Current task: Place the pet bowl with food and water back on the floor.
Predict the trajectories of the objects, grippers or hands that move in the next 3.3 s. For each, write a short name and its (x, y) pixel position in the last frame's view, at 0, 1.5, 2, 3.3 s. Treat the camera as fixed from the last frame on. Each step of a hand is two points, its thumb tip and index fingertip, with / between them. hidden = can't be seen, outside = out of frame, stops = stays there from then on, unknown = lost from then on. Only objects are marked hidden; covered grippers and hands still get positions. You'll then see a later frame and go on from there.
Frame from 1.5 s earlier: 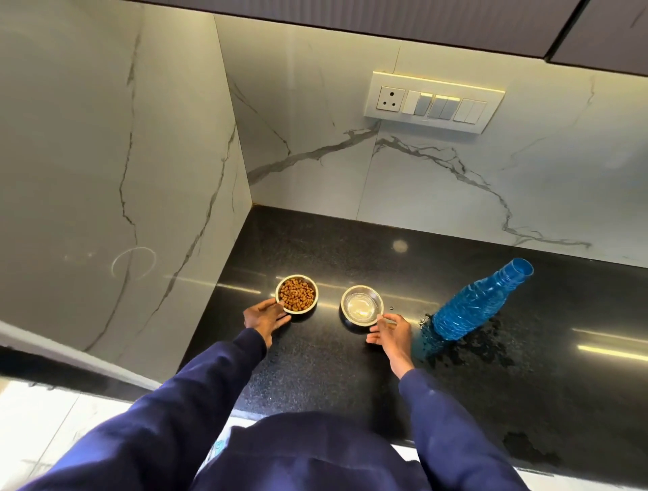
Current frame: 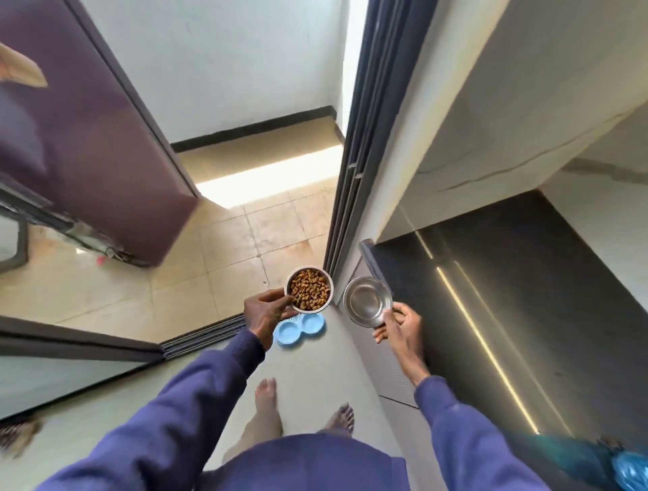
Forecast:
steel bowl of kibble: (309, 290) (284, 331) stops
steel bowl of water: (367, 302) (310, 323) (309, 322) (303, 318)
left hand: (292, 302)/(289, 295) (278, 339)/(275, 336) (280, 338)/(276, 337) (274, 339)/(264, 335)
right hand: (386, 312)/(384, 311) (318, 325)/(320, 327) (316, 324)/(320, 323) (309, 325)/(312, 318)

